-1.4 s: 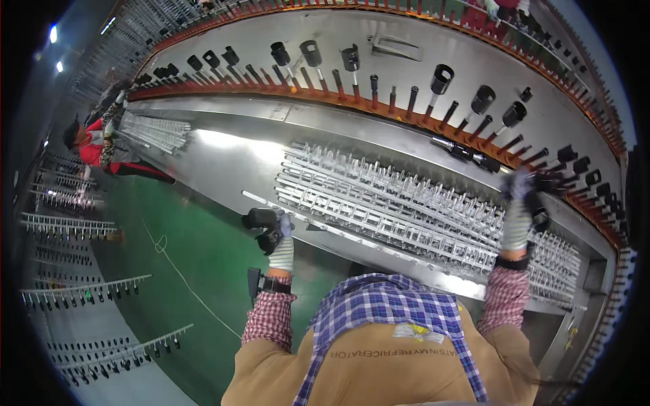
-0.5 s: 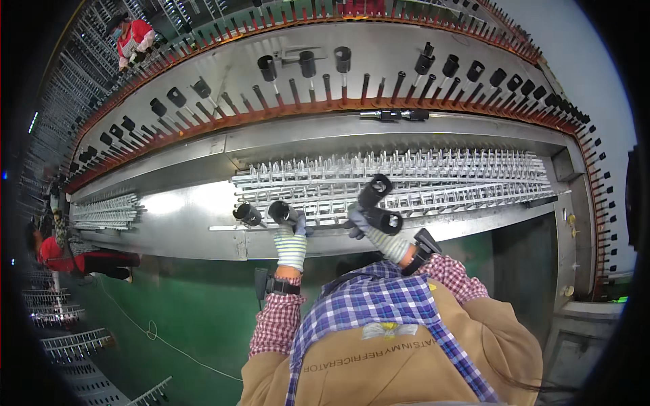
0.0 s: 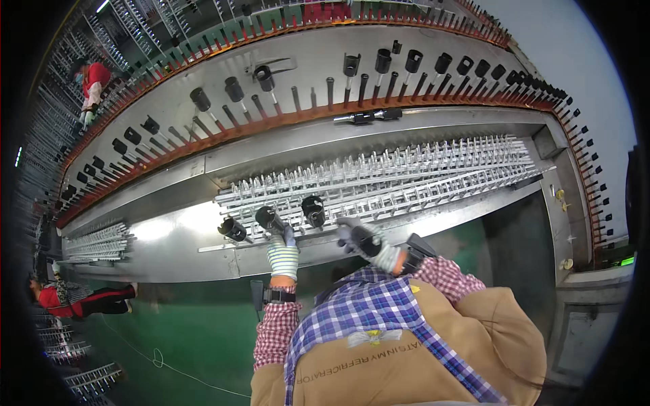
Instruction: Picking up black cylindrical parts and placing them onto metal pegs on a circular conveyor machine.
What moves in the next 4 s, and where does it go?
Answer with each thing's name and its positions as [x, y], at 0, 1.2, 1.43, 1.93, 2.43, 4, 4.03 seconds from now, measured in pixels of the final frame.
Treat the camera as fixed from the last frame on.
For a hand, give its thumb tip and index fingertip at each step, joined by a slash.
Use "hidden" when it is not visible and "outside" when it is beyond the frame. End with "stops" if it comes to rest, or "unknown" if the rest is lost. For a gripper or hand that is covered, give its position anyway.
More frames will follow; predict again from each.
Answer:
long metal peg rack: [381, 218] [501, 169] [516, 151] [516, 151] [516, 151] [510, 185] [513, 181]
black cylindrical part: [232, 229] [264, 240] [266, 218] [266, 218] [266, 218] [344, 206] [362, 203]
black cylindrical part: [268, 218] [293, 234] [296, 214] [296, 214] [296, 214] hidden hidden
black cylindrical part: [314, 210] hidden hidden hidden [304, 227] hidden hidden
black cylindrical part: [366, 242] hidden hidden hidden [331, 224] hidden hidden
pair of black cylindrical parts: hidden [324, 84] [350, 72] [406, 86] [363, 244] hidden hidden
black cylindrical part: hidden hidden hidden [501, 83] [499, 129] hidden hidden
left hand: [289, 230]/[279, 228] [338, 92]/[330, 96] [377, 72]/[367, 74] [423, 98]/[418, 93] [377, 226]/[368, 227] [509, 136]/[505, 124] [506, 132]/[500, 122]
right hand: [344, 224]/[338, 222] [432, 174]/[421, 174] [468, 149]/[460, 150] [495, 99]/[495, 98] [484, 136]/[477, 141] [496, 184]/[484, 183] [500, 175]/[489, 175]

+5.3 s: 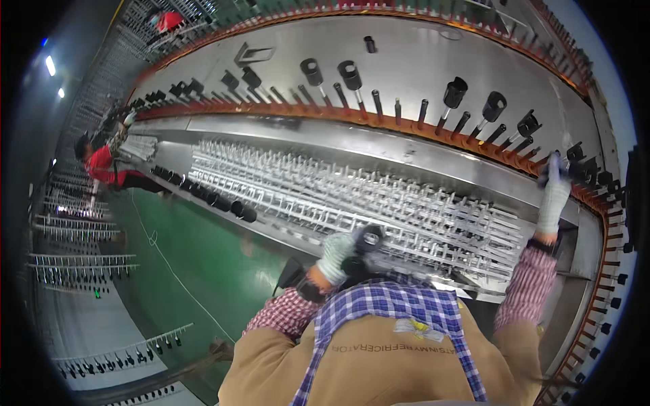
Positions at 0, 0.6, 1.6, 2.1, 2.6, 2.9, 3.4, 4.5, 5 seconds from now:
long metal peg rack: [300, 242] [325, 229] [345, 226] [334, 238] [343, 241] [337, 234] [367, 222] [351, 236] [348, 240]
pair of black cylindrical parts: [364, 251] [272, 206] [299, 202] hidden hidden hidden hidden hidden hidden
black cylindrical part: [574, 154] [419, 228] [351, 220] [312, 225] [324, 224] [331, 223] [364, 204] hidden hidden
pair of black cylindrical parts: hidden hidden hidden [515, 131] [581, 174] [445, 232] [422, 251] [352, 229] [353, 237]
bunch of black cylindrical parts: hidden hidden hidden hidden hidden hidden hidden [588, 198] [604, 228]
left hand: [366, 246]/[363, 232] [296, 207]/[290, 208] [332, 224]/[329, 228] [307, 214]/[310, 214] [309, 224]/[314, 221] [319, 213]/[320, 210] [342, 202]/[341, 205] [339, 226]/[323, 216] [319, 224]/[328, 226]
right hand: [552, 157]/[545, 163] [384, 239]/[381, 246] [420, 219]/[418, 212] [510, 134]/[510, 134] [565, 168]/[562, 164] [448, 242]/[437, 237] [430, 251]/[419, 244] [591, 194]/[583, 187] [597, 214]/[596, 216]

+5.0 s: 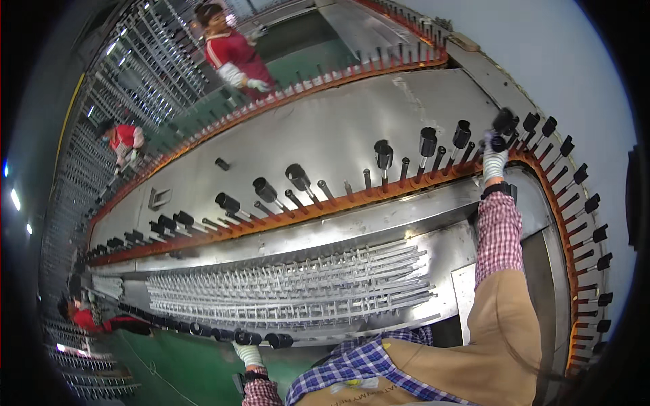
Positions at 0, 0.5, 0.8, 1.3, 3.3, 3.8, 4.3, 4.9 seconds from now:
long metal peg rack: [264, 343] [272, 341] [267, 339] [244, 334] hidden hidden hidden hidden
pair of black cylindrical parts: [264, 339] [275, 332] [281, 326] [267, 326] hidden hidden hidden hidden
bunch of black cylindrical parts: [503, 129] [344, 343] [346, 357] [379, 322] hidden hidden hidden hidden
left hand: [230, 341]/[236, 340] [245, 335]/[247, 337] [240, 343]/[235, 334] [193, 322]/[202, 316] outside outside [186, 399]/[191, 398] [147, 277]/[150, 276]
right hand: [481, 130]/[484, 132] [342, 348]/[335, 341] [352, 355]/[345, 353] [397, 340]/[397, 336] unknown

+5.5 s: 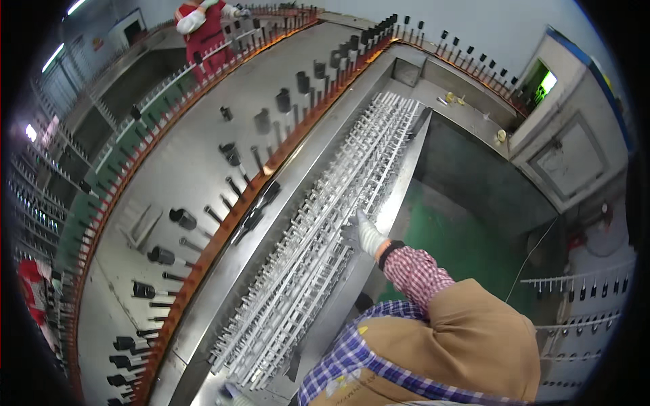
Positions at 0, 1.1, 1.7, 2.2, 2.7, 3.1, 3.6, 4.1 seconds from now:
long metal peg rack: [340, 264] [355, 263] [366, 271] [391, 203] [386, 215] [386, 215] [355, 289] [358, 275]
pair of black cylindrical parts: hidden hidden hidden [220, 216] [251, 171] [352, 292] [292, 387] [282, 370]
black cylindrical part: hidden hidden hidden hidden hidden [351, 68] [345, 259] [330, 278]
left hand: [229, 385]/[225, 386] [267, 396]/[266, 397] [234, 247]/[224, 238] [247, 183]/[239, 188] [271, 174]/[265, 161] [347, 282]/[342, 275] [292, 376]/[288, 381] [310, 342]/[304, 346]
right hand: [355, 212]/[344, 222] [396, 189]/[383, 200] [366, 240]/[358, 245] [391, 170]/[381, 180] [340, 93]/[339, 93] [330, 90]/[330, 97] [344, 289]/[344, 295] [327, 308]/[327, 308]

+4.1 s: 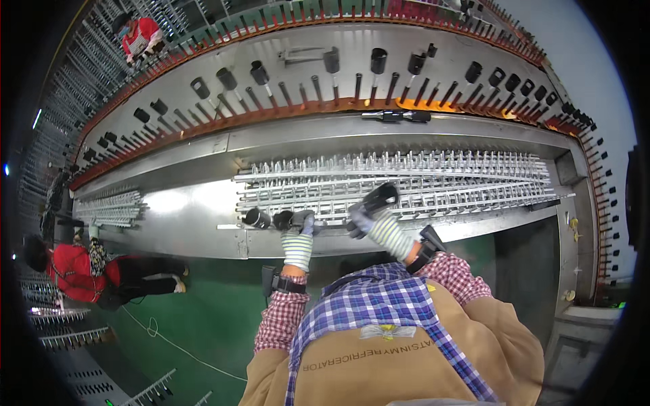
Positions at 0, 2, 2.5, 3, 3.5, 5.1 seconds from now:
long metal peg rack: [396, 221] [400, 219] [414, 210] [434, 212] [428, 217] [439, 210]
pair of black cylindrical parts: [272, 219] [252, 214] [284, 195] [277, 199] [272, 209] [293, 193]
black cylindrical part: [381, 198] [301, 216] [341, 194] [326, 196] [305, 211] [328, 196]
pair of black cylindrical parts: hidden [465, 158] [397, 210] [391, 210] [345, 210] [371, 195]
left hand: [314, 223]/[305, 222] [290, 223]/[286, 218] [322, 199]/[318, 205] [316, 201]/[305, 205] [303, 215]/[282, 215] [406, 199]/[389, 203]
right hand: [355, 212]/[353, 214] [458, 160]/[448, 163] [404, 200]/[393, 205] [410, 212]/[411, 205] [464, 178]/[459, 171] [457, 191]/[446, 195]

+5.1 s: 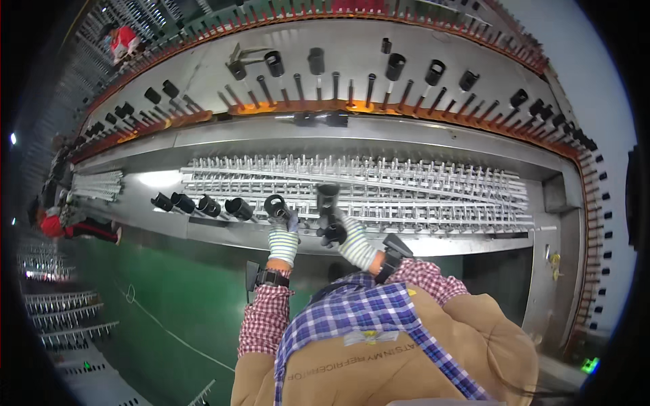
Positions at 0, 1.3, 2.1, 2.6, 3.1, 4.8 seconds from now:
long metal peg rack: [345, 229] [380, 236] [392, 255] [377, 232] [387, 218] [409, 235]
pair of black cylindrical parts: [329, 211] [291, 218] [300, 216] [305, 215] [317, 196] hidden
pair of black cylindrical parts: hidden hidden [547, 123] [407, 212] [426, 211] hidden
left hand: [295, 215]/[285, 216] [281, 228]/[263, 226] [328, 227]/[322, 226] [346, 221]/[335, 222] [351, 222]/[343, 204] [391, 219]/[386, 217]
right hand: [338, 212]/[325, 215] [496, 122]/[496, 123] [538, 124]/[539, 120] [410, 216]/[400, 210] [413, 225]/[413, 220] [561, 149]/[554, 147]

